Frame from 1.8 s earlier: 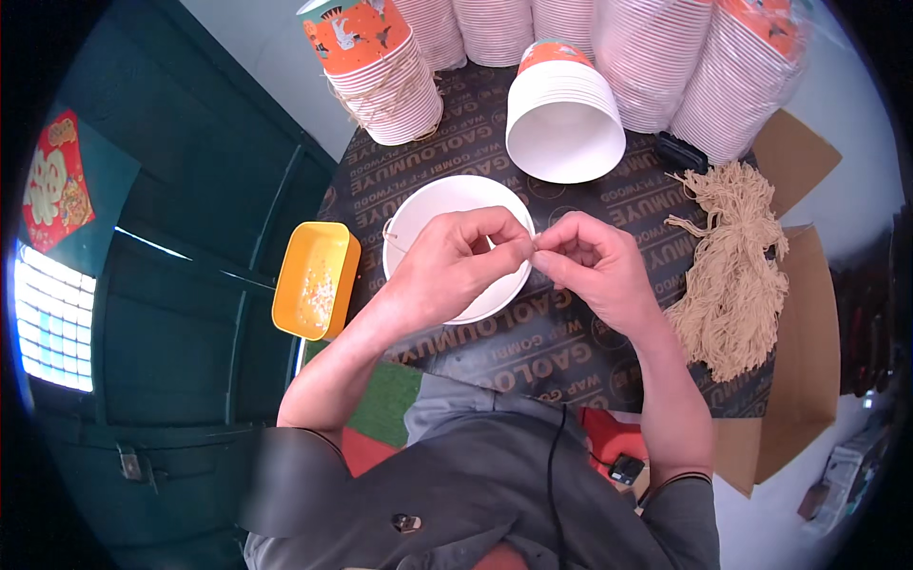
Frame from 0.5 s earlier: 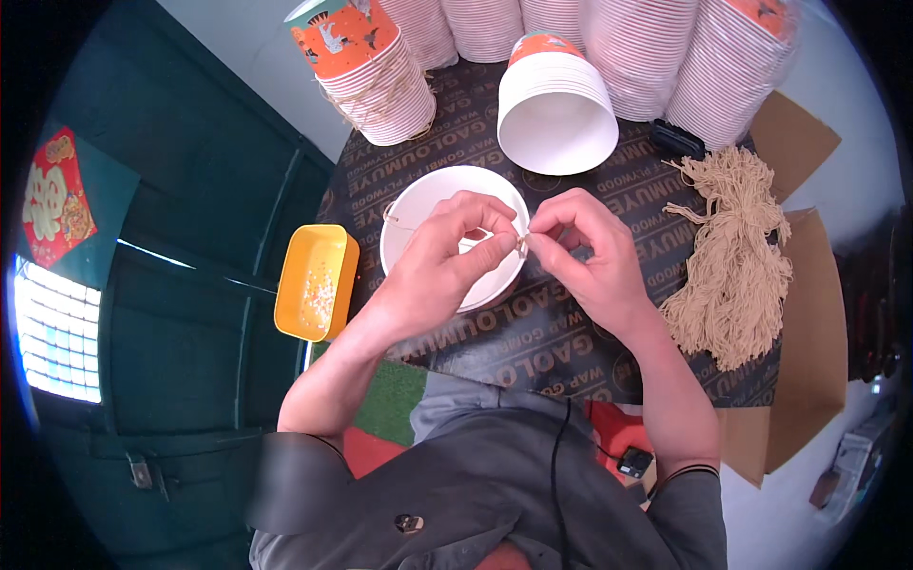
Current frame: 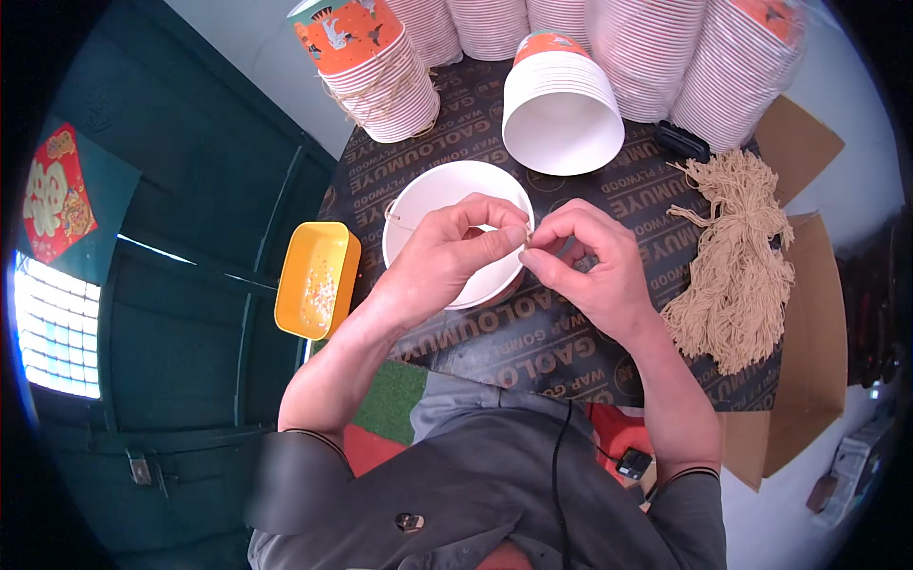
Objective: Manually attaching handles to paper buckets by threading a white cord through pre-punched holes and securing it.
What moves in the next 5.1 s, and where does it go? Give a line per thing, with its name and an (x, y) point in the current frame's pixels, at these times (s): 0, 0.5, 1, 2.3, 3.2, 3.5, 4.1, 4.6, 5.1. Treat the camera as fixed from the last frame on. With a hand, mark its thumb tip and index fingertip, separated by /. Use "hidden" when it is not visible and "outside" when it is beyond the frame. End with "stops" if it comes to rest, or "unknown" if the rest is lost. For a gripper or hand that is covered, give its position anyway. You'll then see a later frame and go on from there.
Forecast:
orange Halloween paper bucket: (458, 232) (459, 235) (462, 232) (498, 222) (496, 219) (498, 219) (499, 217) (498, 218) (501, 212)
beige handle cord: (468, 237) (466, 237) (471, 254) (464, 215) (477, 222) (476, 209) (486, 213) (481, 194) (493, 211)
left hand: (517, 231)/(521, 232) (518, 236)/(519, 239) (512, 248)/(510, 244) (507, 269)/(511, 257) (518, 263)/(512, 250) (510, 248)/(502, 237) (506, 252)/(499, 245) (518, 251)/(512, 237) (521, 282)/(518, 254)
right hand: (533, 256)/(538, 248) (543, 252)/(550, 247) (548, 249)/(553, 242) (555, 264)/(552, 260) (552, 264)/(551, 258) (554, 264)/(547, 259) (544, 281)/(536, 257) (531, 271)/(532, 269) (544, 254)/(535, 255)

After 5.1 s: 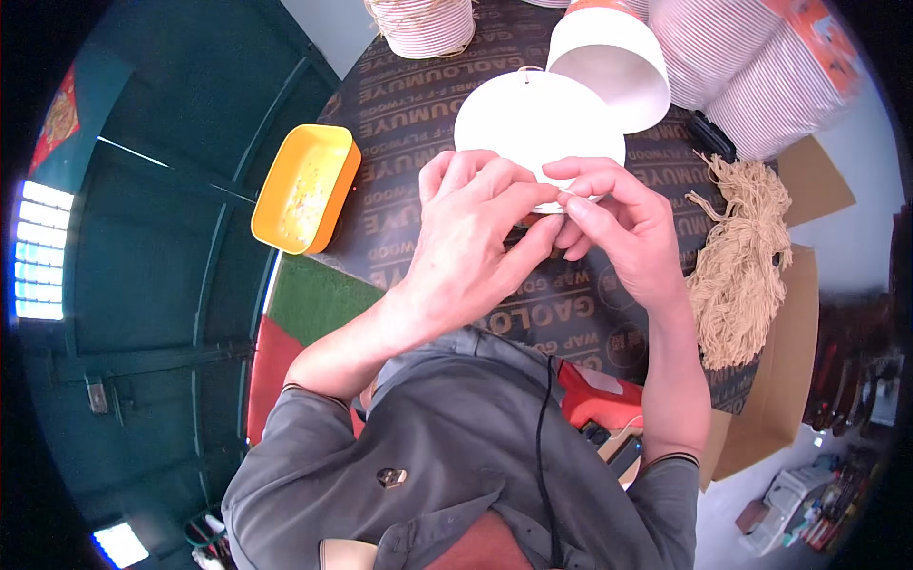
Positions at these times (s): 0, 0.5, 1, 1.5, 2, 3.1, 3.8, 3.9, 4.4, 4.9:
orange Halloween paper bucket: (539, 145) (537, 148) (539, 148) (533, 148) (537, 143) (547, 148) (558, 149) (556, 150) (566, 139) (533, 150)
beige handle cord: (531, 142) (519, 145) (525, 146) (522, 150) (527, 155) (534, 160) (568, 180) (569, 177) (504, 177) (446, 179)
left hand: (544, 224)/(547, 193) (549, 218)/(548, 208) (553, 219)/(559, 195) (552, 225)/(554, 214) (559, 216)/(560, 201) (555, 228)/(554, 217) (554, 233)/(556, 218) (553, 234)/(557, 220) (572, 242)/(570, 220) (507, 259)/(500, 242)
right hand: (576, 201)/(565, 199) (580, 201)/(570, 194) (587, 194)/(575, 189) (585, 195)/(580, 192) (591, 216)/(593, 210) (601, 179)/(595, 173) (626, 181)/(621, 166) (634, 178)/(629, 157) (509, 215)/(461, 169) (469, 246)/(436, 191)

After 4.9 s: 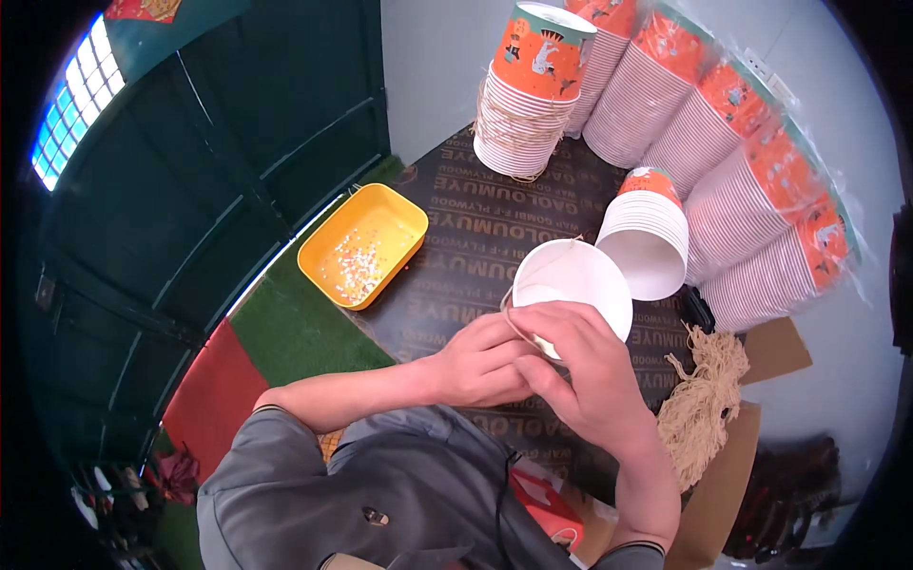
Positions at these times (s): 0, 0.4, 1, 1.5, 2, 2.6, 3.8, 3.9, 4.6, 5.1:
orange Halloween paper bucket: (571, 296) (573, 307) (567, 285) (581, 6) (543, 14) (557, 51) (556, 78) stops
beige handle cord: (505, 301) (534, 277) (550, 311) (505, 3) (499, 57) hidden hidden hidden hidden hidden
orange Halloween paper bucket: (642, 264) (642, 264) (642, 264) (642, 264) (642, 264) (642, 264) (642, 265) (641, 266) (640, 273) (643, 286)
left hand: (529, 378)/(534, 365) (507, 361)/(534, 330) (523, 312)/(531, 304) outside (486, 24)/(495, 33) (566, 44)/(568, 14) (606, 243)/(594, 240) (605, 243)/(593, 239) (604, 249)/(593, 242) (607, 244)/(608, 227)
right hand: (525, 366)/(520, 320) (494, 400)/(485, 382) (651, 338)/(641, 330) (608, 349)/(598, 344) (594, 349)/(583, 345) (592, 349)/(584, 346) (657, 298)/(671, 285) (656, 297)/(670, 285) (656, 305)/(671, 281) (671, 308)/(682, 287)

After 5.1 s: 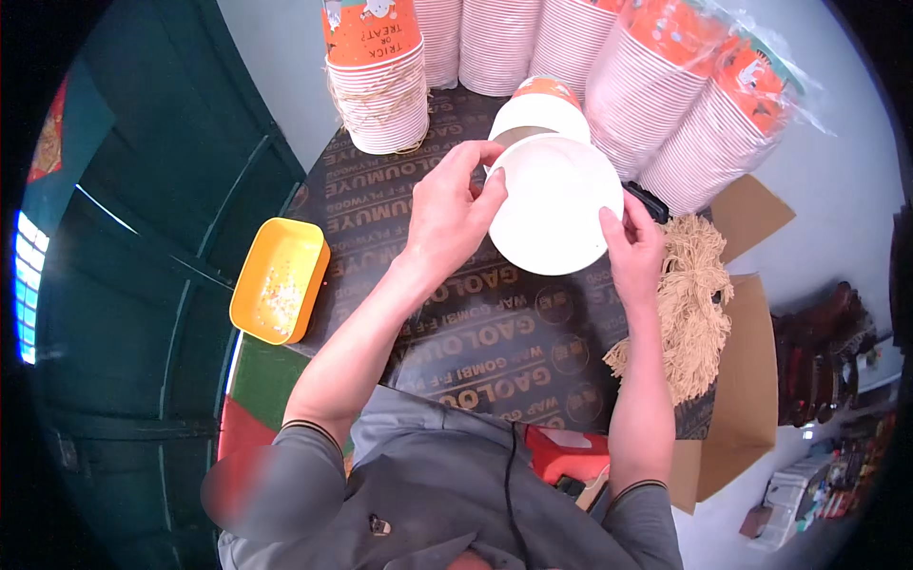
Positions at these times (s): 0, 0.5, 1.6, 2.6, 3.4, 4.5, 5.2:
orange Halloween paper bucket: (553, 202) (515, 262) (503, 330) (504, 333) (513, 338) stops
left hand: (498, 176)/(495, 158) (470, 209)/(474, 212) (474, 269)/(494, 249) (475, 260)/(497, 251) (486, 266)/(510, 259) (490, 268)/(513, 260) (490, 268)/(513, 267)
right hand: (605, 212)/(610, 186) (577, 247)/(567, 224) (547, 267)/(518, 258) (548, 264)/(526, 265) (538, 276)/(543, 275) (551, 274)/(551, 260) (547, 280)/(548, 272)

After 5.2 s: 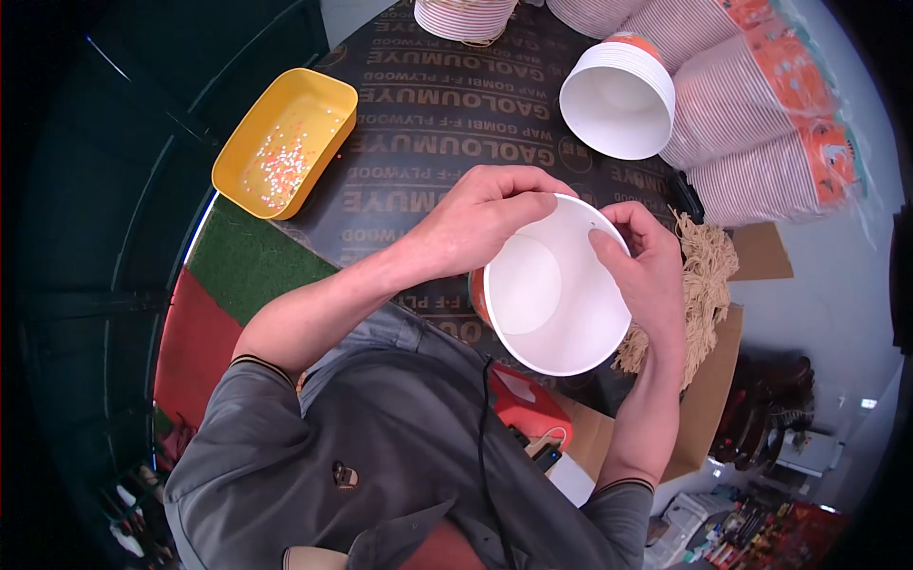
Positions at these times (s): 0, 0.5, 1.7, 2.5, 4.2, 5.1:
orange Halloween paper bucket: (553, 284) (553, 286) (557, 281) (555, 281) (584, 274) (584, 274)
left hand: (550, 199)/(569, 207) (549, 199)/(570, 207) (554, 199)/(574, 200) (527, 174)/(536, 162) unknown
right hand: (596, 233)/(596, 225) (591, 230)/(591, 228) (634, 211)/(625, 202) (322, 64)/(320, 47) (695, 240)/(699, 239) (847, 142)/(836, 129)

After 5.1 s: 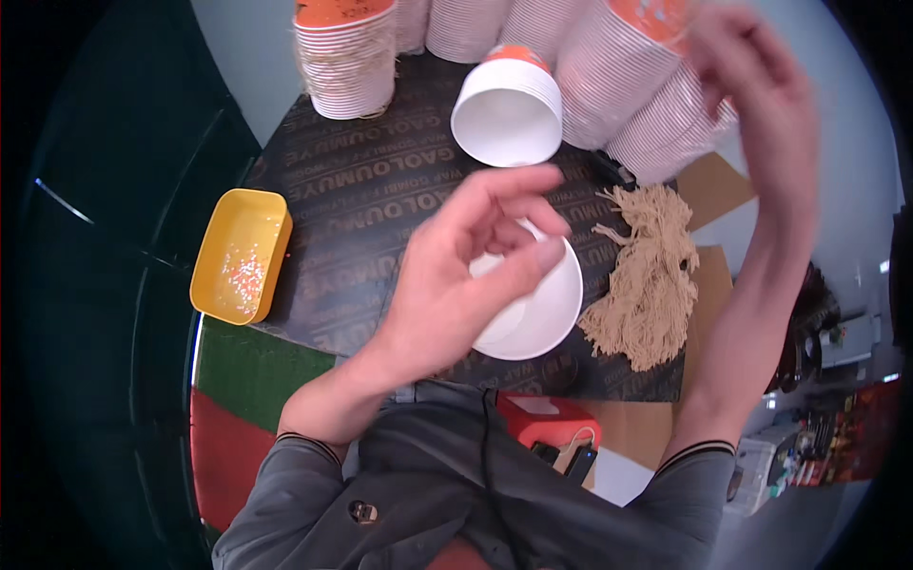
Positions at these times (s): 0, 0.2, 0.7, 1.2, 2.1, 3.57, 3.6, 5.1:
orange Halloween paper bucket: (522, 299) (522, 299) (522, 299) (522, 299) (522, 299) (522, 299) (522, 299) (455, 204)
beige handle cord: hidden (524, 143) (556, 156) (501, 123) (548, 171) (580, 202) (580, 203) (543, 215)
left hand: (558, 262)/(556, 189) (543, 200)/(535, 138) (535, 138)/(539, 146) (340, 43)/(356, 40) (554, 140)/(551, 140) (567, 178)/(572, 176) (566, 178)/(571, 175) (468, 257)/(466, 207)
right hand: (712, 44)/(697, 39) (561, 160)/(555, 152) (574, 175)/(567, 168) (636, 230)/(633, 233) (558, 179)/(557, 147) (590, 188)/(587, 183) (590, 190)/(587, 184) (508, 246)/(521, 241)

